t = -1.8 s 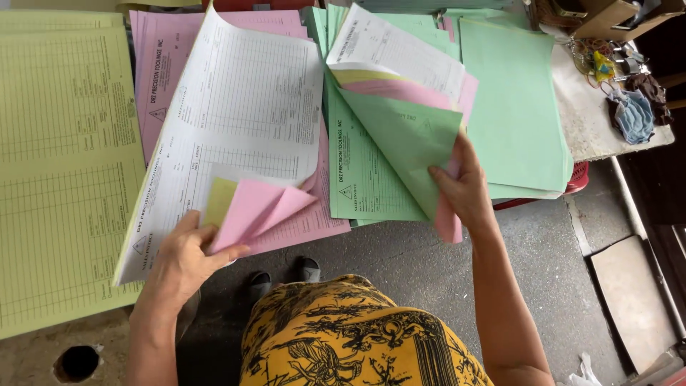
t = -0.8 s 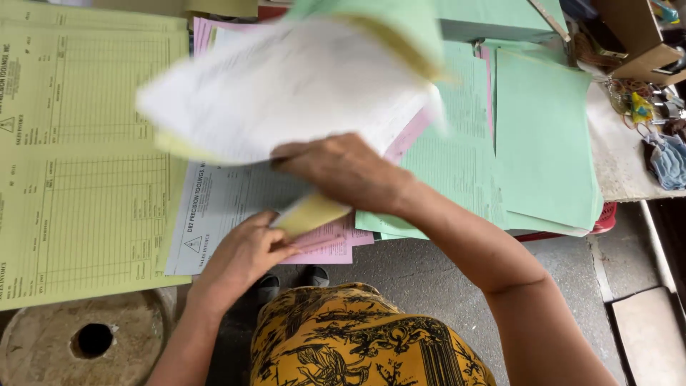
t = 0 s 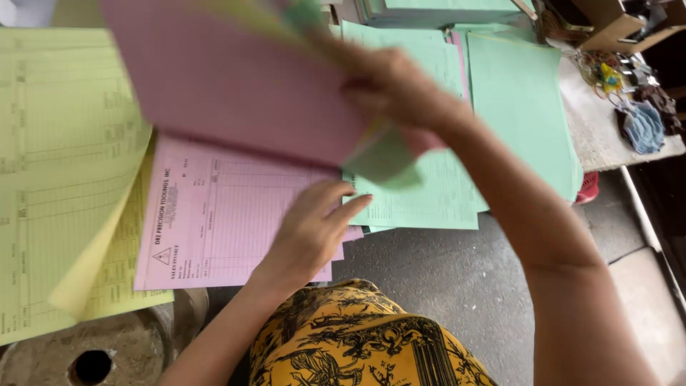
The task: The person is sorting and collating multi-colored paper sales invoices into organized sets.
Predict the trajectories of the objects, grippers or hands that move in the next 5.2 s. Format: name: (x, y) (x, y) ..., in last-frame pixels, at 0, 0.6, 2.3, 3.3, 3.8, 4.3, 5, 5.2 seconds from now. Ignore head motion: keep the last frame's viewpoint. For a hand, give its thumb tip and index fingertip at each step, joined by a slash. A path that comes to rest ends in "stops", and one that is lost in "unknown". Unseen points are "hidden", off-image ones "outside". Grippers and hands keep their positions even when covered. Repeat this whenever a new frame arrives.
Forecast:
stack of collated multi-colored invoices: (289, 64) (415, 102) (338, 91) (1, 188) (100, 176) (265, 147) (286, 116) (393, 123)
yellow invoice sheet: (64, 182) (64, 182) (64, 182) (64, 182) (64, 182) (64, 182) outside outside
left hand: (351, 219)/(360, 199) (391, 192)/(385, 193) (75, 310)/(83, 306) outside outside unknown
right hand: (348, 95)/(325, 57) (429, 213)/(426, 197) (347, 75)/(337, 82) (76, 179)/(20, 139) (145, 280)/(130, 244) (294, 257)/(297, 249) (400, 117)/(383, 94) (423, 186)/(434, 175)

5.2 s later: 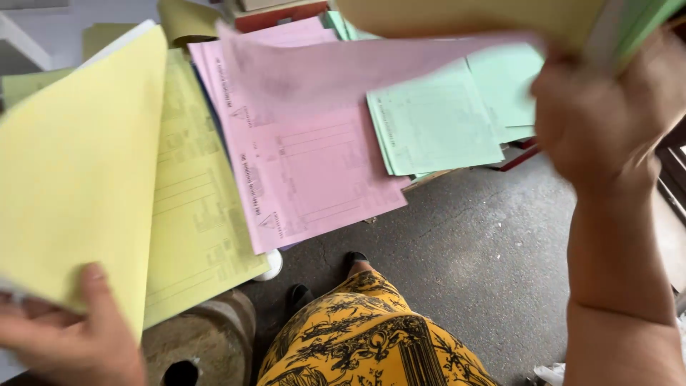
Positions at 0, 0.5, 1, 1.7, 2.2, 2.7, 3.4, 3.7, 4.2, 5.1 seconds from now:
stack of collated multi-colored invoices: (482, 27) (440, 110) (434, 112) hidden hidden outside (431, 79) (462, 11) (405, 37) (442, 27)
white invoice sheet: (118, 45) (270, 165) (267, 122) (311, 120) (290, 103) (376, 102) (382, 143) hidden hidden hidden
yellow invoice sheet: (102, 188) (210, 95) (340, 148) (321, 129) (379, 85) (382, 211) hidden hidden hidden hidden
pink invoice sheet: (316, 155) (316, 155) (352, 175) (405, 94) (366, 115) (455, 70) (484, 140) hidden hidden hidden
left hand: (96, 268)/(85, 264) (348, 242)/(346, 234) (276, 225)/(268, 220) (362, 188)/(409, 150) (316, 156)/(347, 142) (433, 167)/(432, 171) (474, 165)/(457, 158) (467, 37)/(462, 31) (202, 94)/(215, 90) (303, 140)/(292, 129)
right hand: (514, 75)/(526, 60) (467, 191)/(468, 188) (467, 183)/(465, 182) unknown

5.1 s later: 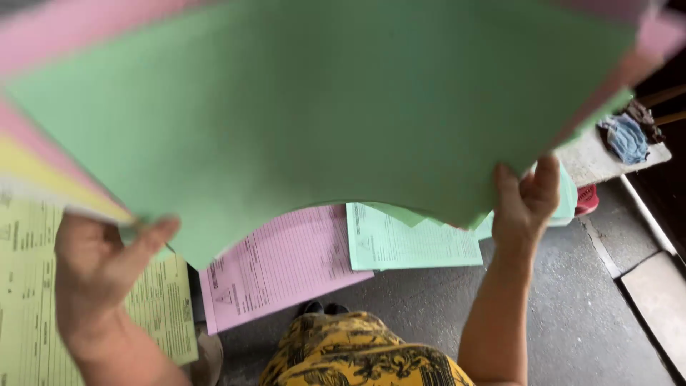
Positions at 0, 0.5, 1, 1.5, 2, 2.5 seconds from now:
stack of collated multi-colored invoices: (332, 113) (319, 133) (306, 141) (319, 168) (294, 160) (478, 180)
left hand: (170, 220)/(160, 208) (182, 219)/(59, 182) (196, 217)/(147, 175) (188, 221)/(144, 187) (271, 210)/(262, 187) (383, 266)/(386, 245)
right hand: (505, 162)/(526, 137) (493, 179)/(518, 157) (459, 177)/(476, 155) (454, 206)/(473, 183) (425, 194)/(425, 176) (524, 271)/(537, 259)

